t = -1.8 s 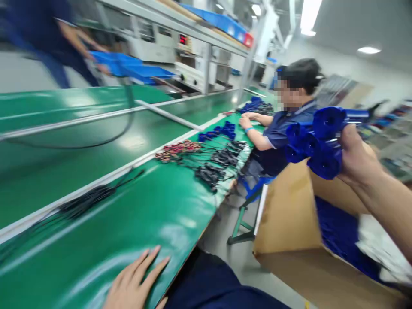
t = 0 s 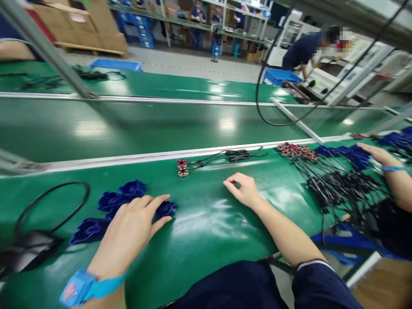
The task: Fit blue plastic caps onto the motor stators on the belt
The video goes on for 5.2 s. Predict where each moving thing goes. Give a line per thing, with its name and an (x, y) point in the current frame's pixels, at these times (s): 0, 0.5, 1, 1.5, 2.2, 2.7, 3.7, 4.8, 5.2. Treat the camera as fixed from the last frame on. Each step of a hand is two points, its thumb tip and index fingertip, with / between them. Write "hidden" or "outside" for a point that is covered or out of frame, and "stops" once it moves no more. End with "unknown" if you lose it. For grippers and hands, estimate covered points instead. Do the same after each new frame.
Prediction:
blue plastic cap: (167, 210) (189, 212) (188, 215) (193, 215) (196, 219) (197, 218) (200, 216) (197, 216) (195, 216)
motor stator with black cable: hidden hidden hidden (335, 160) (197, 217) (199, 217) (199, 216) (196, 215) (194, 216)
left hand: (168, 212)/(168, 197) (188, 218)/(190, 200) (186, 223)/(189, 202) (196, 225)/(192, 208) (202, 231)/(198, 212) (203, 231)/(196, 210) (203, 226)/(199, 225) (204, 223)/(196, 211) (204, 222)/(191, 216)
right hand: (227, 182)/(228, 186) (279, 155)/(282, 149) (280, 152)/(280, 150) (324, 165)/(331, 155) (205, 223)/(200, 220) (218, 215)/(215, 214) (217, 208)/(211, 204) (207, 212)/(203, 210) (207, 220)/(201, 219)

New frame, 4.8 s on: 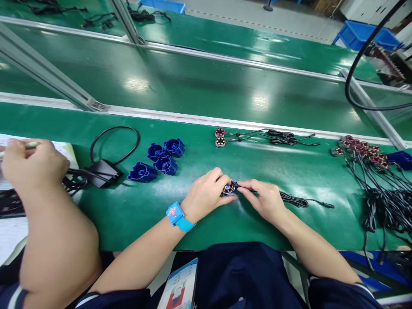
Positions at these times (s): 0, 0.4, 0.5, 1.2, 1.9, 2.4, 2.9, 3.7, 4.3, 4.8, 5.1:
blue plastic cap: (228, 189) (226, 189) (228, 188) (225, 188) (229, 189) (230, 185) (228, 185) (226, 186) (227, 228) stops
blue plastic cap: (174, 148) (174, 148) (174, 148) (174, 148) (174, 148) (174, 148) (174, 148) (174, 148) (174, 148) (198, 161) (209, 174)
motor stator with black cable: (228, 188) (226, 189) (227, 189) (224, 188) (229, 189) (230, 187) (228, 186) (226, 186) (229, 228) stops
left hand: (233, 197)/(227, 184) (233, 196)/(223, 188) (233, 196)/(223, 187) (227, 193)/(225, 187) (229, 190)/(227, 188) (229, 191)/(231, 188) (230, 196)/(236, 191) (227, 197)/(224, 183) (214, 174)/(206, 158) (202, 168)/(201, 156) (219, 181)/(215, 172)
right hand: (241, 190)/(237, 186) (238, 197)/(233, 194) (240, 197)/(234, 194) (240, 196)/(230, 190) (234, 194)/(228, 186) (232, 195)/(235, 187) (237, 193)/(239, 185) (232, 194)/(232, 184) (233, 239)/(227, 226) (326, 153)/(341, 144) (326, 155)/(333, 152)

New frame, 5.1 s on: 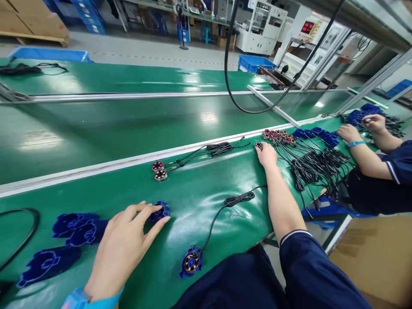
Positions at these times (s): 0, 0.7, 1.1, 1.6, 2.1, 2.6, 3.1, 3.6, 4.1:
blue plastic cap: (158, 213) (177, 218) (179, 221) (179, 221) (176, 221) (178, 220) (182, 217) (184, 215) (187, 213)
motor stator with black cable: (259, 147) (192, 192) (176, 219) (175, 220) (173, 221) (174, 219) (179, 217) (180, 216) (181, 214)
left hand: (164, 218)/(160, 209) (178, 230)/(172, 203) (183, 230)/(173, 195) (169, 213)/(167, 220) (164, 212)/(166, 224) (185, 238)/(174, 212) (187, 229)/(177, 206) (188, 230)/(175, 213) (186, 226)/(179, 222)
right hand: (258, 149)/(262, 144) (200, 198)/(195, 180) (180, 225)/(175, 209) (178, 227)/(174, 211) (177, 228)/(173, 212) (179, 225)/(175, 211) (185, 222)/(176, 210) (194, 214)/(185, 203) (196, 213)/(193, 205)

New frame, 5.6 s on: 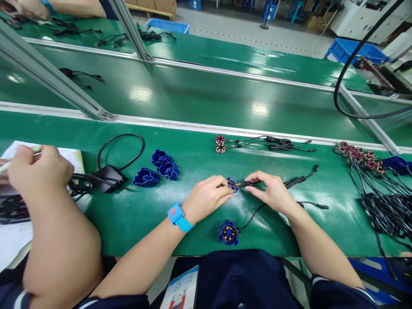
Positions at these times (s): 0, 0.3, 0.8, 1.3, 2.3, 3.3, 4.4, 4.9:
blue plastic cap: (231, 186) (230, 193) (227, 188) (227, 188) (220, 188) (226, 184) (220, 185) (221, 188)
motor stator with black cable: (230, 185) (229, 193) (227, 188) (226, 188) (220, 188) (226, 185) (220, 185) (221, 188)
left hand: (232, 195)/(231, 194) (236, 203)/(234, 195) (235, 196)/(223, 187) (230, 197)/(223, 187) (226, 195)/(222, 180) (225, 192)/(229, 188) (222, 195)/(217, 179) (227, 201)/(221, 182)
right hand: (247, 188)/(246, 183) (246, 184)/(245, 179) (231, 190)/(231, 190) (227, 190)/(238, 190) (229, 194)/(223, 187) (227, 193)/(224, 187) (227, 190)/(223, 180) (258, 178)/(252, 171)

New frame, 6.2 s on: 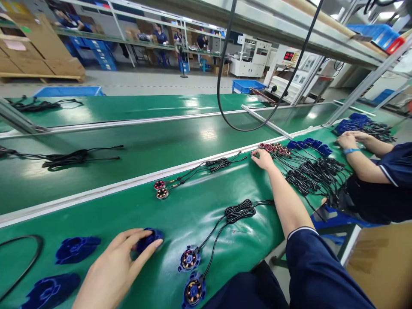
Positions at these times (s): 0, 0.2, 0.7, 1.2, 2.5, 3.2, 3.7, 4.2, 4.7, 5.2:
blue plastic cap: (149, 241) (161, 237) (172, 231) (182, 232) (179, 232) (180, 232) (181, 231) (181, 226) (181, 230) (177, 229)
motor stator with black cable: (256, 154) (250, 159) (229, 159) (182, 226) (181, 229) (180, 230) (182, 229) (180, 225) (179, 231) (175, 230)
left hand: (160, 242)/(152, 236) (166, 242)/(160, 234) (183, 236)/(174, 223) (194, 241)/(182, 219) (189, 241)/(174, 217) (190, 240)/(175, 221) (190, 240)/(179, 227) (190, 238)/(179, 235) (191, 238)/(181, 227) (186, 235)/(174, 230)
right hand: (253, 158)/(254, 154) (248, 163)/(250, 154) (231, 164)/(232, 155) (188, 230)/(180, 219) (188, 231)/(180, 219) (186, 231)/(181, 222) (193, 234)/(186, 222) (198, 219)/(194, 217) (191, 219)/(191, 216) (183, 228)/(183, 229)

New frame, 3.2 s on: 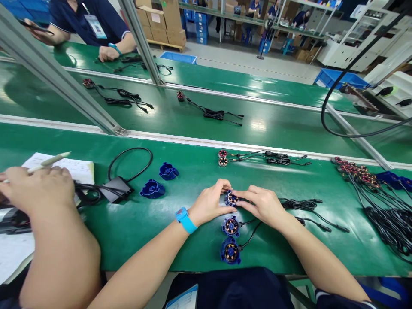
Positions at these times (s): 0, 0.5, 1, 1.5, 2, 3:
blue plastic cap: (231, 200) (232, 200) (232, 195) (230, 199) (227, 196) (224, 195)
motor stator with black cable: (232, 198) (233, 198) (232, 195) (230, 199) (227, 196) (224, 195)
left hand: (236, 211)/(230, 189) (237, 211)/(231, 196) (236, 209)/(228, 201) (237, 210)/(231, 197) (231, 205)/(225, 195) (229, 202)/(225, 189)
right hand: (239, 202)/(234, 193) (241, 208)/(237, 195) (249, 198)/(245, 195) (245, 195)/(244, 192) (235, 198)/(233, 199) (230, 201)/(226, 194)

